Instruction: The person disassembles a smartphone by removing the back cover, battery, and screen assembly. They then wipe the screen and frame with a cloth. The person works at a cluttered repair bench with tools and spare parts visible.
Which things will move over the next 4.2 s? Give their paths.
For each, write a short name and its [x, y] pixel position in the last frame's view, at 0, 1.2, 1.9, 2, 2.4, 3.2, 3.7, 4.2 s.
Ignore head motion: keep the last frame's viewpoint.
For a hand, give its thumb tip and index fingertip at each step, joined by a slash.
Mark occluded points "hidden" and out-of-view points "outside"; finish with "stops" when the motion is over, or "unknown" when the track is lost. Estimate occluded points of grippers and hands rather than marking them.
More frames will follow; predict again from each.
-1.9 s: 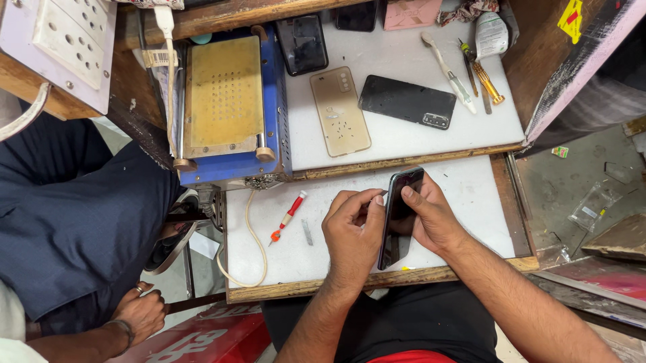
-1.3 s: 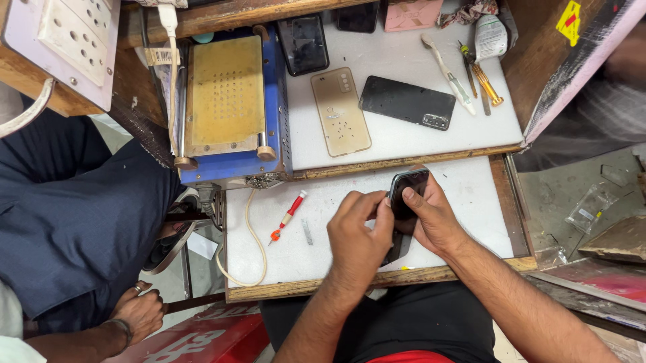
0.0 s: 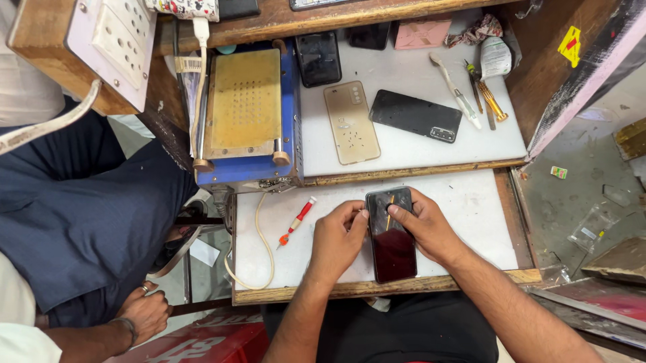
smartphone body with black screen and battery: [392, 235] [407, 237] [417, 238] [417, 237] [421, 240] [399, 227] [365, 230] [342, 221]
phone mid-frame with silver panel: hidden hidden hidden hidden hidden hidden [366, 228] [341, 219]
small SIM card tray: hidden [370, 207] [361, 151] [360, 154] stops
thin metal pry blade: [318, 238] [318, 238] [316, 238] [316, 238] [315, 238] [299, 244] hidden hidden
left hand: [365, 214]/[368, 209] [365, 205]/[371, 198] [351, 147]/[349, 147] [350, 147]/[350, 145] [324, 244]/[307, 243] [311, 227]/[303, 216] [342, 233]/[328, 215] [334, 220]/[354, 189]
right hand: [392, 207]/[384, 200] [400, 204]/[392, 201] [415, 201]/[407, 191] [415, 201]/[408, 192] [421, 204]/[414, 192] [414, 201]/[413, 184] [391, 246]/[390, 231] [374, 286]/[374, 264]

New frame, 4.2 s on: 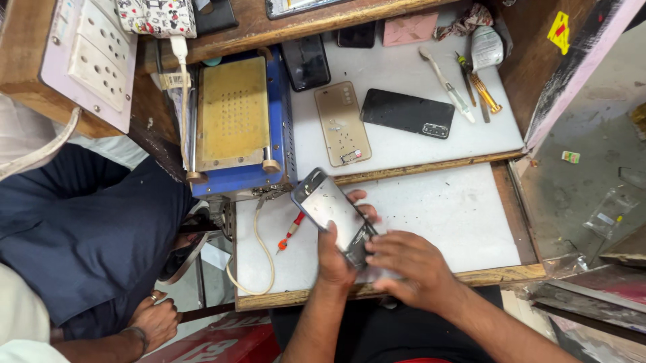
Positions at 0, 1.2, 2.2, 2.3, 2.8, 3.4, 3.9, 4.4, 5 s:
smartphone body with black screen and battery: [338, 220] [349, 223] [349, 222] [351, 223] [353, 222] [353, 221] [352, 221] [351, 220] [354, 215]
phone mid-frame with silver panel: [336, 218] [349, 223] [349, 222] [351, 223] [353, 222] [353, 221] [352, 221] [351, 220] hidden
left hand: [327, 220]/[350, 185] [317, 209]/[378, 210] [320, 209]/[376, 213] [321, 207]/[377, 211] [325, 207]/[379, 212] [326, 203]/[380, 210] [325, 207]/[378, 212] [344, 213]/[333, 183] [359, 213]/[331, 190]
right hand: [374, 284]/[372, 262] [374, 246]/[364, 231] [379, 245]/[364, 230] [380, 245]/[366, 231] [378, 243]/[369, 229] [381, 241]/[369, 231] [381, 246]/[369, 230] [382, 259]/[376, 239] [390, 253]/[384, 232]

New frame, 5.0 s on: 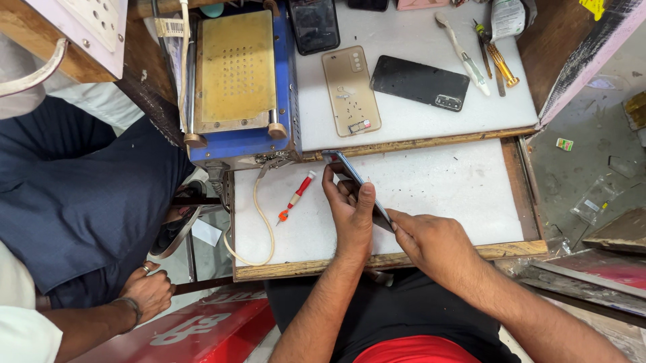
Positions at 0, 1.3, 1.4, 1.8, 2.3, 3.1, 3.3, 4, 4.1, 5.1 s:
smartphone body with black screen and battery: [360, 192] [370, 190] [374, 189] [383, 190] [390, 191] [397, 191] [380, 193] [376, 203] [376, 202] [388, 196]
left hand: [369, 188]/[336, 167] [391, 197]/[343, 155] [394, 203]/[349, 155] [404, 212]/[354, 159] [389, 202]/[372, 172] [388, 204]/[407, 175] [378, 207]/[343, 174] [369, 194]/[344, 180] [371, 195]/[345, 179] [402, 212]/[384, 155]
right hand: [395, 230]/[389, 210] [396, 196]/[391, 179] [398, 195]/[394, 183] [414, 182]/[407, 171] [438, 202]/[417, 184] [437, 199]/[415, 179] [440, 200]/[426, 185] [427, 220]/[409, 208] [427, 222]/[410, 205] [398, 193]/[389, 174]

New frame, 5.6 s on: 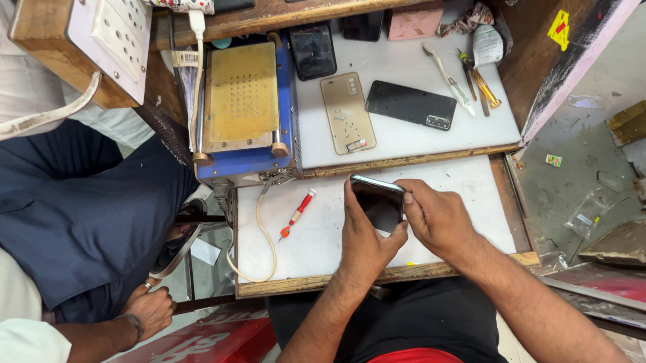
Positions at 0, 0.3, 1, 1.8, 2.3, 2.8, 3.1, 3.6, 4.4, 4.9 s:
smartphone body with black screen and battery: [378, 204] [380, 205] [387, 202] [401, 203] [409, 204] [390, 190] [403, 188] stops
phone mid-frame with silver panel: hidden hidden hidden hidden hidden [390, 190] [403, 189] [407, 186] [381, 177] [373, 174]
left hand: [404, 227]/[348, 180] [394, 225]/[351, 179] [387, 220]/[360, 181] [396, 224]/[383, 183] [396, 225]/[382, 179] [353, 193]/[390, 185] [382, 212]/[364, 190] [405, 234]/[384, 191] [365, 221]/[364, 185] [348, 216]/[356, 187]
right hand: [403, 195]/[398, 183] [409, 203]/[400, 190] [423, 201]/[403, 187] [405, 195]/[397, 183] [408, 189]/[398, 179] [432, 140]/[382, 135] [447, 141]/[401, 131] [458, 143]/[408, 128] stops

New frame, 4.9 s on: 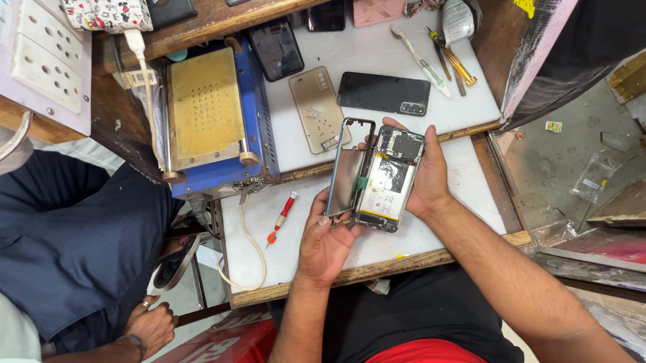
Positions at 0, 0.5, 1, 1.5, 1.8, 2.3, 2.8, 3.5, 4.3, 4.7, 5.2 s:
smartphone body with black screen and battery: [390, 178] [392, 180] [393, 180] [393, 184] [390, 187] [387, 195] [385, 200] [383, 204] [379, 204] [383, 202] [383, 199]
phone mid-frame with silver panel: [349, 171] [317, 164] [327, 168] [316, 119] stops
black motherboard cover with graphite sheet: [400, 151] [403, 152] [403, 153] [402, 157] [397, 161] [390, 167] [384, 172] [383, 174] [312, 128] stops
left hand: [327, 219]/[336, 186] [333, 220]/[318, 191] [319, 218]/[323, 184] [336, 158]/[310, 135] [351, 181]/[338, 166] [392, 203]/[382, 171] [392, 200]/[387, 172] [383, 190]/[384, 159] [306, 140]/[307, 130] [328, 168]/[323, 161] [365, 213]/[358, 215]
right hand: [432, 126]/[383, 120] [435, 126]/[387, 122] [434, 126]/[388, 122] [431, 127]/[385, 127] [432, 131]/[379, 135] [423, 136]/[369, 140] [414, 138]/[362, 144] [407, 145]/[357, 144] [405, 145]/[354, 151] [411, 140]/[361, 145] [415, 150]/[367, 149]

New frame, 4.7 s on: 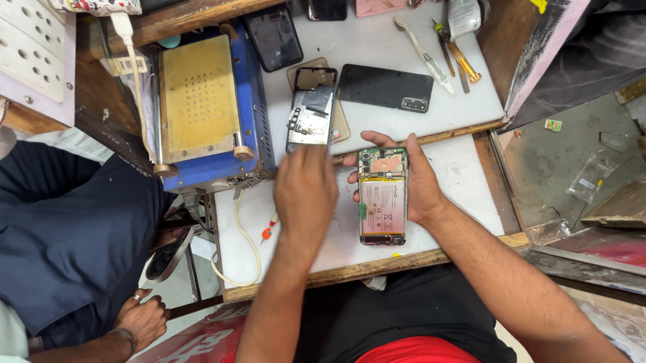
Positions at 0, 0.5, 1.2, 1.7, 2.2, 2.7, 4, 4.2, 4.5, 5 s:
smartphone body with black screen and battery: [383, 197] [383, 194] [381, 193] [382, 194] [382, 195] [381, 196] [374, 179] [373, 177] [373, 191] [382, 202]
left hand: [326, 160]/[321, 153] [363, 207]/[356, 209] [364, 207]/[355, 211] [386, 192]/[384, 178] [384, 189]/[376, 181] [363, 205]/[355, 210] [350, 180]/[347, 181] [348, 176]/[347, 180] [370, 185]/[369, 190] [375, 195]/[382, 207]
right hand: [414, 133]/[361, 136] [418, 144]/[367, 141] [414, 148]/[368, 149] [420, 151]/[366, 140] [418, 150]/[367, 139] [418, 149]/[367, 143] [406, 131]/[356, 136] [412, 125]/[368, 123] [375, 165]/[355, 137] [364, 174]/[348, 158]

